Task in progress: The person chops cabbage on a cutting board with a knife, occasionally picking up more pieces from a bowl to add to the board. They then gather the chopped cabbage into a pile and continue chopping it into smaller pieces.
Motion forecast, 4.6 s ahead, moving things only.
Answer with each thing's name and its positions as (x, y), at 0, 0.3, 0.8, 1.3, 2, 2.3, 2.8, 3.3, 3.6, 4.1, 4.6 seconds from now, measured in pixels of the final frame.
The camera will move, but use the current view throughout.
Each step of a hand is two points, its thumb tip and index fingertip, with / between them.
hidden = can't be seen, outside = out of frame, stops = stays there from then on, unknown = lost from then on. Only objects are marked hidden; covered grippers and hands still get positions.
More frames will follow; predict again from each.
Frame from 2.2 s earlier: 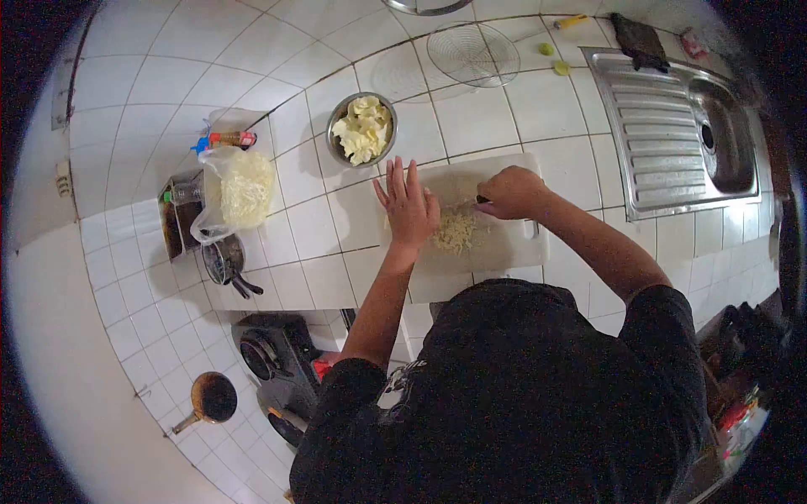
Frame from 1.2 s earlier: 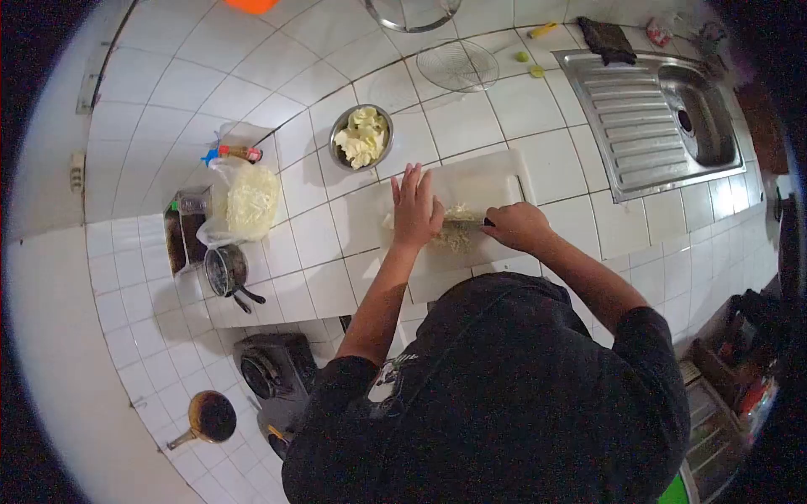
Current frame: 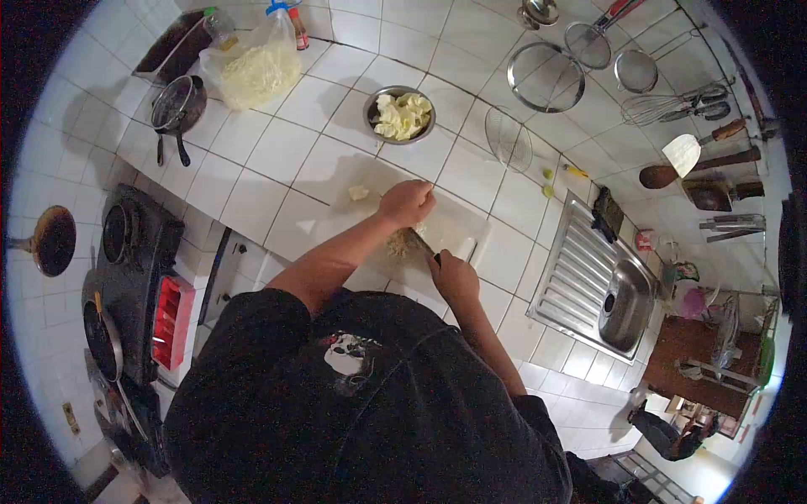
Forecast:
kitchen knife with black handle: (424, 244) (423, 247) (444, 235) (424, 239) (408, 254) (403, 255) (422, 256) (430, 250) (434, 247) (440, 239) (442, 218)
pile of chopped cabbage: (401, 242) (401, 242) (401, 242) (400, 233) (425, 239) stops
left hand: (434, 196)/(425, 195) (434, 199)/(426, 196) (377, 210)/(375, 201) (396, 231)/(392, 220) (334, 210)/(331, 202) (342, 213)/(338, 203) (423, 213)/(429, 189) (434, 205)/(440, 174) (424, 206)/(425, 177) (433, 199)/(433, 172) (429, 183)/(430, 159)
right hand: (430, 256)/(443, 260) (428, 256)/(441, 261) (447, 258)/(456, 270) (429, 266)/(440, 277) (415, 281)/(423, 288) (411, 282)/(417, 290) (429, 276)/(438, 282) (444, 261)/(454, 269) (446, 257)/(457, 261) (450, 247)/(462, 253) (454, 228)/(467, 229)

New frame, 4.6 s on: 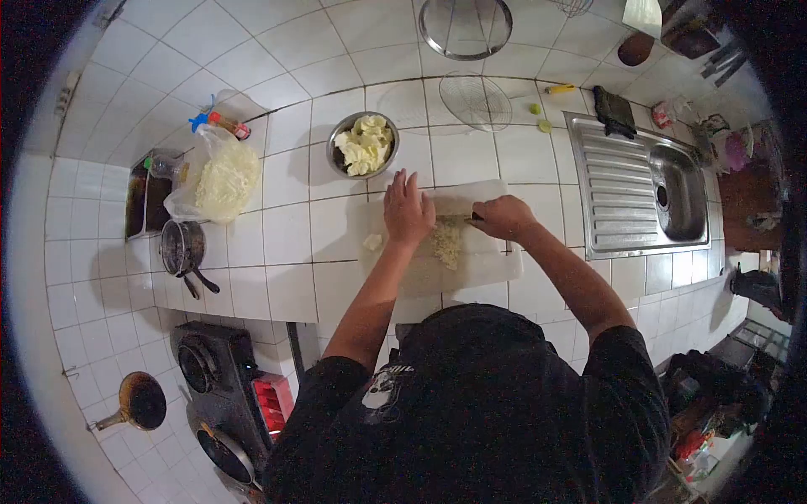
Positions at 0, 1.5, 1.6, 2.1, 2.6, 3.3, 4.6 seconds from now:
kitchen knife with black handle: (456, 217) (461, 232) (466, 229) (452, 242) (450, 253) (472, 231) (454, 248)
left hand: (425, 192)/(412, 170) (443, 206)/(437, 182) (440, 221)/(432, 197) (410, 244)/(401, 224) (437, 214)/(434, 187) (445, 205)/(435, 179) (444, 242)/(422, 214)
right hand: (472, 221)/(485, 213) (478, 240)/(491, 233) (487, 236)/(499, 230) (476, 253)/(487, 246) (467, 263)/(478, 263) (489, 240)/(501, 234) (478, 275)/(475, 246)

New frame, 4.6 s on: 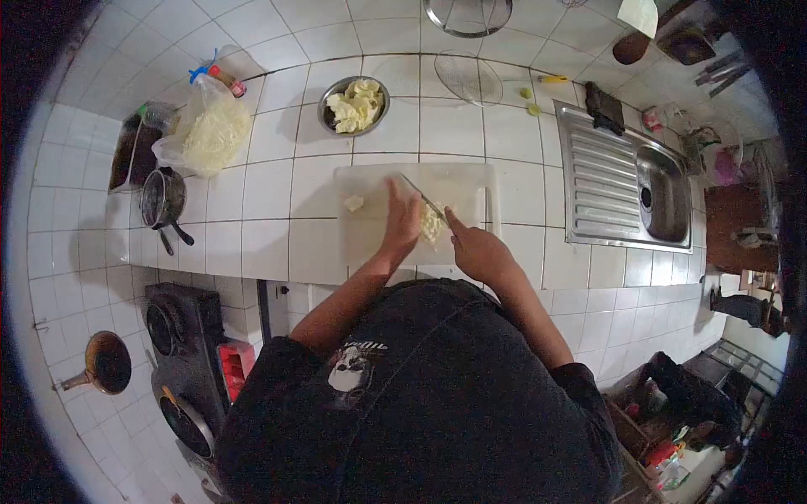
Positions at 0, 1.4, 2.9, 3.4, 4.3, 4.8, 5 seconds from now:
kitchen knife with black handle: (434, 208) (446, 214) (425, 205) (414, 198) (393, 213) (432, 217) (452, 219)
small pale vegetable chunk: (354, 203) (354, 203) (353, 202) (351, 197) (349, 194) (441, 232) (440, 214)
left hand: (424, 205)/(404, 176) (437, 174)/(430, 143) (359, 208)/(351, 189) (356, 202)/(342, 179) (352, 205)/(348, 185) (425, 239)/(438, 225) (440, 227)/(449, 215)
right hand: (456, 236)/(454, 208) (460, 221)/(453, 203) (435, 234)/(441, 221) (418, 232)/(426, 212) (390, 234)/(407, 213) (442, 235)/(444, 220) (460, 237)/(456, 218)

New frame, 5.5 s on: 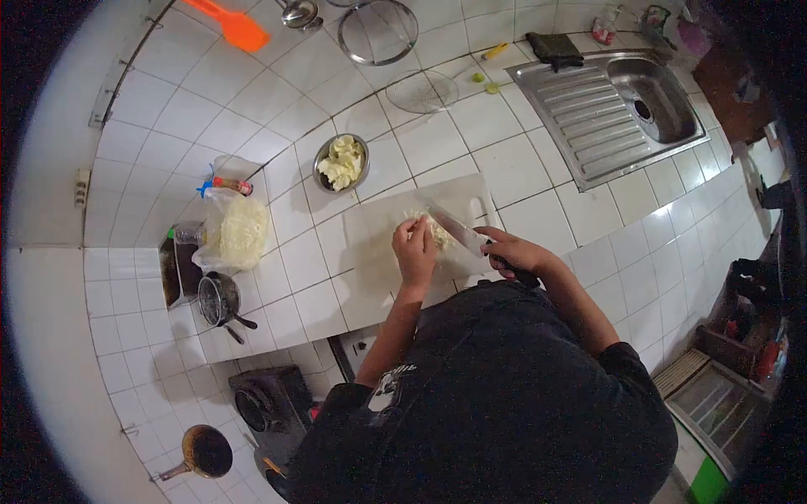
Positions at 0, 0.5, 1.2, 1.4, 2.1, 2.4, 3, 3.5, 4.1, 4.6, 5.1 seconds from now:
kitchen knife with black handle: (468, 238) (456, 251) (423, 258) (416, 264) (425, 258) (443, 241) (452, 243) (449, 220) (406, 247) (397, 246) (395, 245)
small pale vegetable chunk: (421, 220) (425, 223) (366, 244) (364, 250) (368, 261) (371, 259) (379, 255) (379, 244) (399, 249) stops
left hand: (431, 226)/(427, 215) (432, 231)/(429, 218) (369, 246)/(365, 239) (365, 252)/(362, 246) (365, 263)/(362, 260) (370, 259)/(367, 256) (379, 260)/(376, 256) (378, 250)/(374, 244) (399, 260)/(396, 248) stops
right hand: (485, 247)/(473, 230) (469, 261)/(469, 233) (440, 281)/(436, 254) (430, 278)/(427, 263) (440, 279)/(437, 262) (459, 258)/(457, 242) (462, 267)/(463, 246) (465, 242)/(462, 220) (424, 268)/(417, 243) (413, 270)/(405, 245) (409, 265)/(398, 240)

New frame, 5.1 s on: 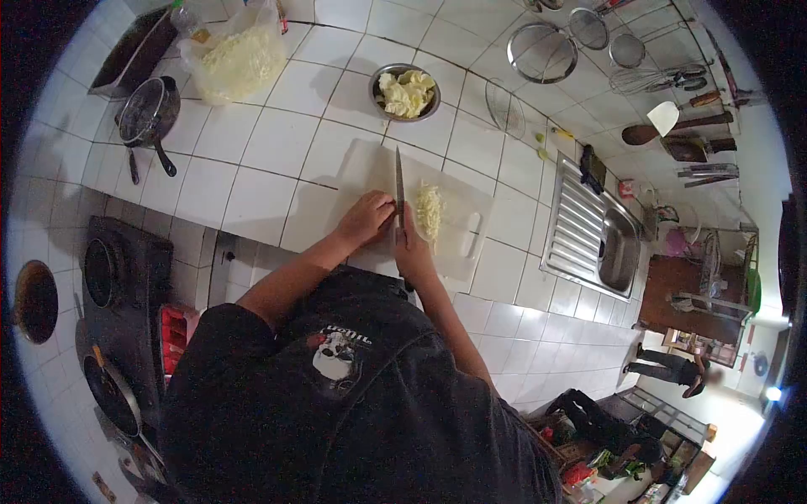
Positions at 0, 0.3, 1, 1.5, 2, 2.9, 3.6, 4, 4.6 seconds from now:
right hand: (399, 228)/(405, 199) (408, 227)/(412, 199) (402, 223)/(410, 195) (390, 222)/(402, 193) (397, 218)/(407, 190) (392, 220)/(396, 191) (408, 218)/(409, 189) (417, 223)/(418, 198) (413, 226)/(421, 200)

